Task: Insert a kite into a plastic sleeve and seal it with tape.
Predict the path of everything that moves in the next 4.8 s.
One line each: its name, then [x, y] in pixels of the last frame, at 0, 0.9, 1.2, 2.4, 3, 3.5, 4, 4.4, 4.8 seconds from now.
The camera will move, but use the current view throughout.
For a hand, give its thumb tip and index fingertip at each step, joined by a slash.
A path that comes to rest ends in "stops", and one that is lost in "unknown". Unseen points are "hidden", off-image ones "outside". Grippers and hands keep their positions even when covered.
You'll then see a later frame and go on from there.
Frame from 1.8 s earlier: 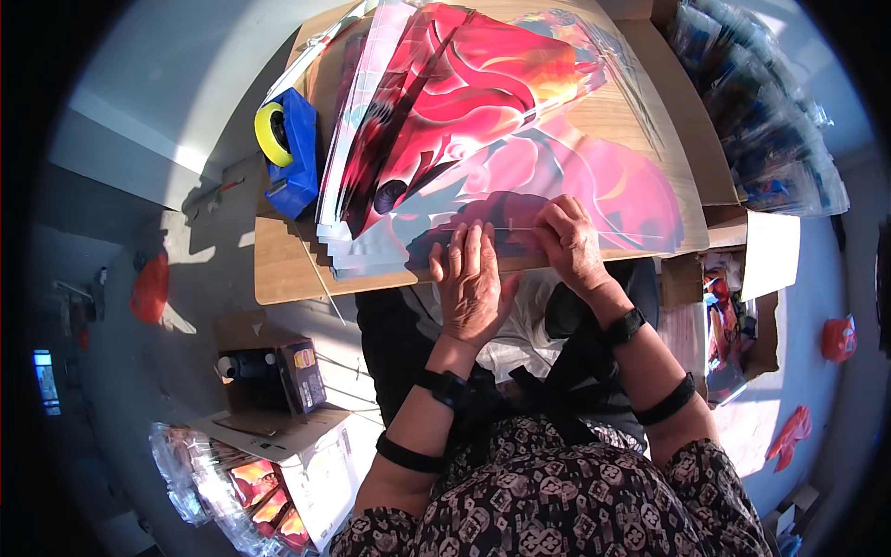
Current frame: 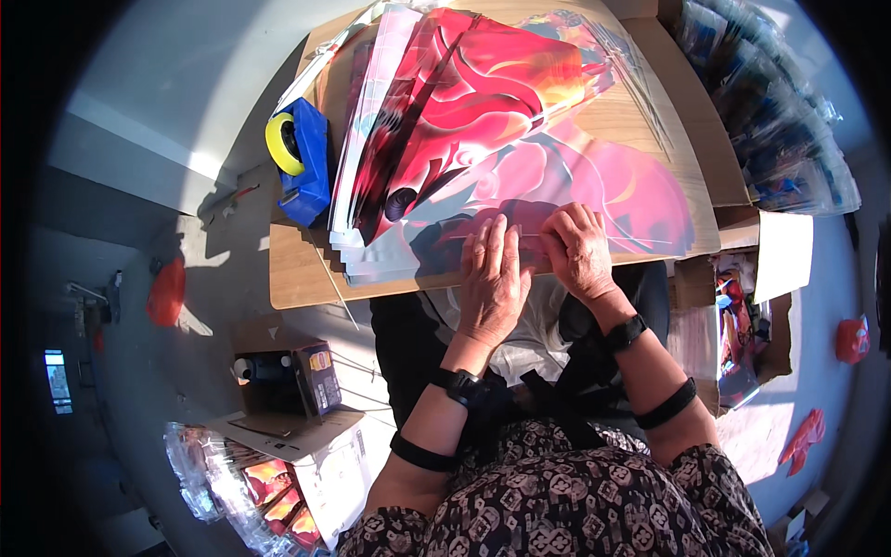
thin bamboo stick: [334, 284] [334, 284] [334, 284] [336, 287] [351, 312] [351, 311] [353, 317] [337, 325] [336, 309]
thin bamboo kite spar: [532, 234] [533, 237] [528, 237] [550, 231] stops
long clear tape strip: hidden hidden hidden hidden hidden [312, 188] [323, 283] [319, 311] [347, 315]
right hand: [546, 237]/[551, 231] [540, 240]/[547, 233] [545, 241]/[550, 232] [362, 327]/[369, 330] [376, 347]/[380, 356] [373, 348]/[378, 357] [362, 339]/[372, 346] [354, 337]/[362, 337] [341, 264]/[344, 262]

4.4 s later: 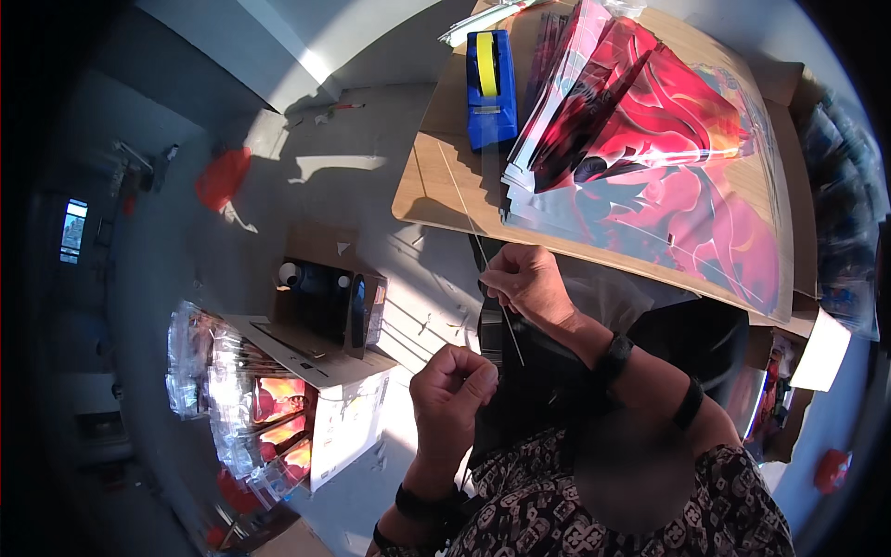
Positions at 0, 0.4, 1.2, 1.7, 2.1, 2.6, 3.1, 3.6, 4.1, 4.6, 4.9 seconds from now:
thin bamboo stick: [482, 255] [485, 240] [490, 213] stops
long clear tape strip: [490, 230] [492, 251] [495, 244] [495, 255] [489, 269] [613, 276] [684, 303] [696, 263] [688, 262] stops
left hand: [494, 367]/[484, 375] [470, 379]/[463, 378] [485, 376]/[481, 370] [477, 387]/[476, 389] [472, 390]/[471, 391] [491, 344]/[491, 342] [581, 270]/[574, 267] [607, 210]/[609, 208] [601, 206]/[602, 207] stops
right hand: [486, 275]/[496, 278] [485, 199]/[486, 199] [502, 121]/[507, 125] [501, 138]/[501, 145] [487, 143]/[491, 147] [722, 204]/[729, 211] [757, 331]/[762, 339] [762, 308]/[760, 312] stops

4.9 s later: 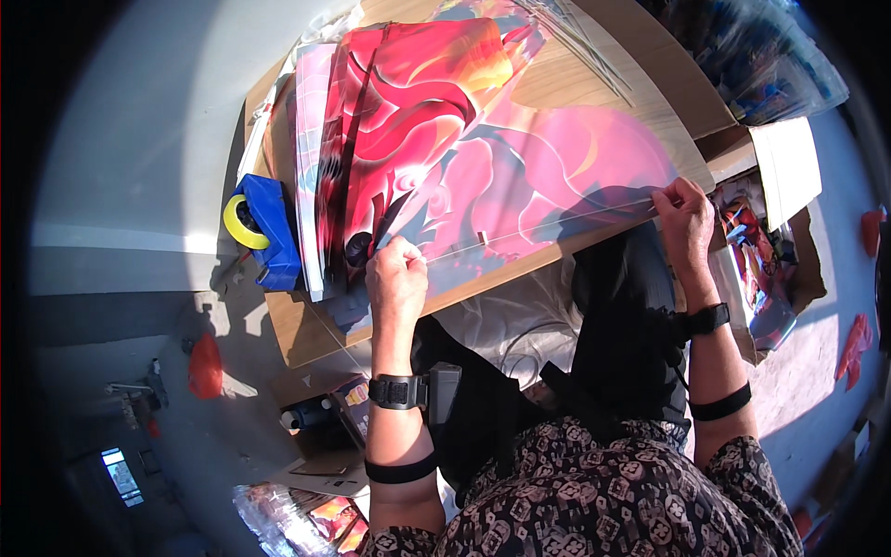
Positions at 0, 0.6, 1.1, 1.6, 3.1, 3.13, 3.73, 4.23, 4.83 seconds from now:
left hand: [416, 257]/[415, 257] [412, 258]/[413, 259] [417, 258]/[414, 258] [421, 257]/[416, 255] [429, 265]/[416, 244] [449, 269]/[429, 240] [464, 286]/[418, 254] [285, 300]/[276, 289] [261, 258]/[261, 260]
right hand: [658, 195]/[668, 200] [656, 196]/[672, 205] [631, 203]/[642, 194] [501, 300]/[486, 233] [516, 287]/[488, 231] [518, 287]/[490, 231] [513, 295]/[482, 235] [516, 289]/[470, 242] [519, 285]/[469, 243]

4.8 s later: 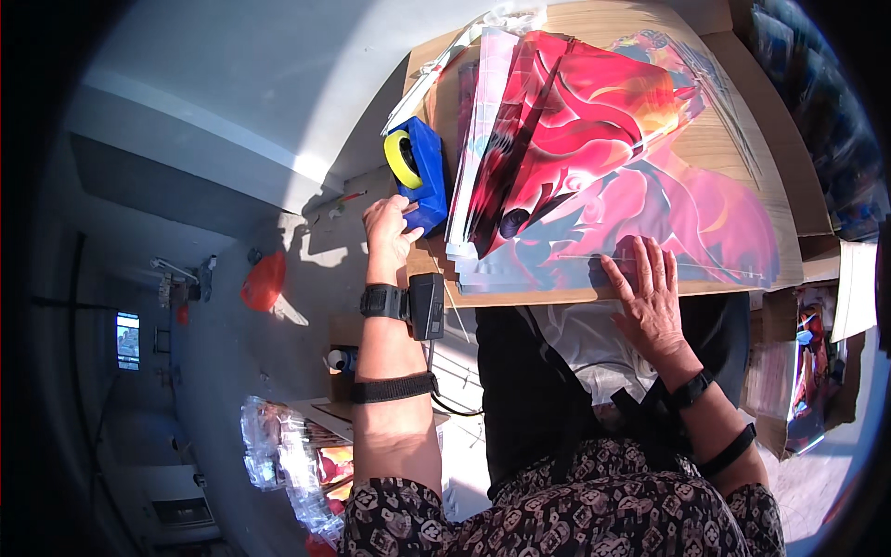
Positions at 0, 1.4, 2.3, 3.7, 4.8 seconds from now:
short clear tape piece: [411, 207] [557, 252] [560, 256] hidden hidden
left hand: [404, 195]/[401, 197] [553, 258]/[549, 257] [556, 254]/[541, 252] [577, 296]/[558, 250] [398, 205]/[396, 207]
right hand: [628, 310]/[607, 255] [630, 297]/[604, 254] [632, 298]/[607, 253] [708, 323]/[741, 262] [684, 236]/[699, 217]

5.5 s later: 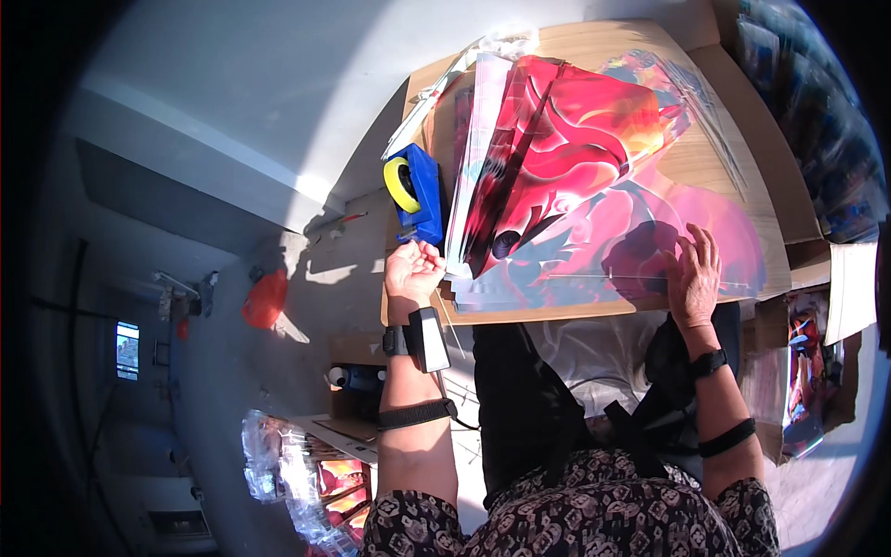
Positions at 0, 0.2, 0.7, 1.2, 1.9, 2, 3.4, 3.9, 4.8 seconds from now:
short clear tape piece: [409, 240] [409, 237] [408, 231] [400, 241] [432, 265] [440, 261] [618, 296] [627, 278] [626, 276]
left hand: [412, 239]/[419, 242] [407, 252]/[414, 258] [403, 220]/[390, 215] [400, 239]/[384, 237] [439, 268]/[422, 261] [446, 268]/[429, 258] [603, 269]/[608, 237] [613, 266]/[630, 248] [614, 266]/[627, 248]
right hand: [670, 254]/[682, 237] [670, 255]/[681, 239] [668, 258]/[680, 241] [669, 259]/[680, 242] [667, 263]/[679, 247] [668, 262]/[679, 247] [631, 319]/[629, 304] [636, 326]/[640, 286] [630, 327]/[624, 286]

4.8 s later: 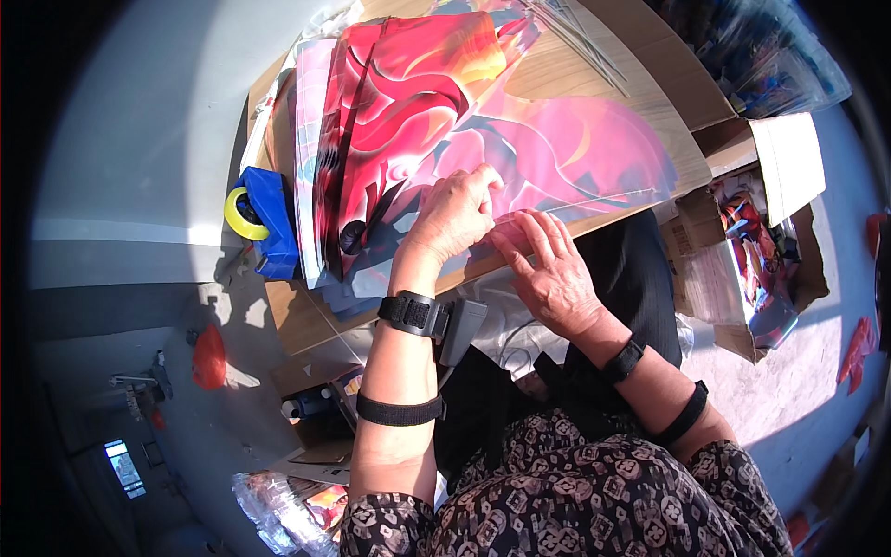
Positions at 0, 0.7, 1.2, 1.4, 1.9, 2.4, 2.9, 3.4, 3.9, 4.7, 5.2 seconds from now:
thin bamboo kite spar: [536, 212] [536, 212] [536, 212] [536, 212] [536, 212] [536, 212] [536, 212] [536, 212] [536, 212] [536, 212] [517, 200]
short clear tape piece: [498, 223] [462, 227] [464, 232] [475, 245] [476, 248] [482, 242] [475, 234] [470, 234] [469, 232] hidden hidden
left hand: [483, 215]/[492, 190] [443, 231]/[443, 221] [447, 246]/[454, 238] [459, 264]/[469, 256] [462, 241]/[464, 245] [455, 227]/[449, 224] [461, 229]/[456, 226] [460, 221]/[455, 220] [453, 235]/[441, 210] [458, 270]/[422, 227] [459, 266]/[414, 223]
right hand: [522, 276]/[498, 235] [515, 269]/[497, 217] [510, 271]/[504, 227] [489, 259]/[494, 227] [495, 245]/[489, 249] [507, 272]/[503, 256] [500, 273]/[484, 247] [493, 275]/[477, 243] [503, 282]/[489, 232] [648, 200]/[650, 169] [643, 161]/[649, 157]

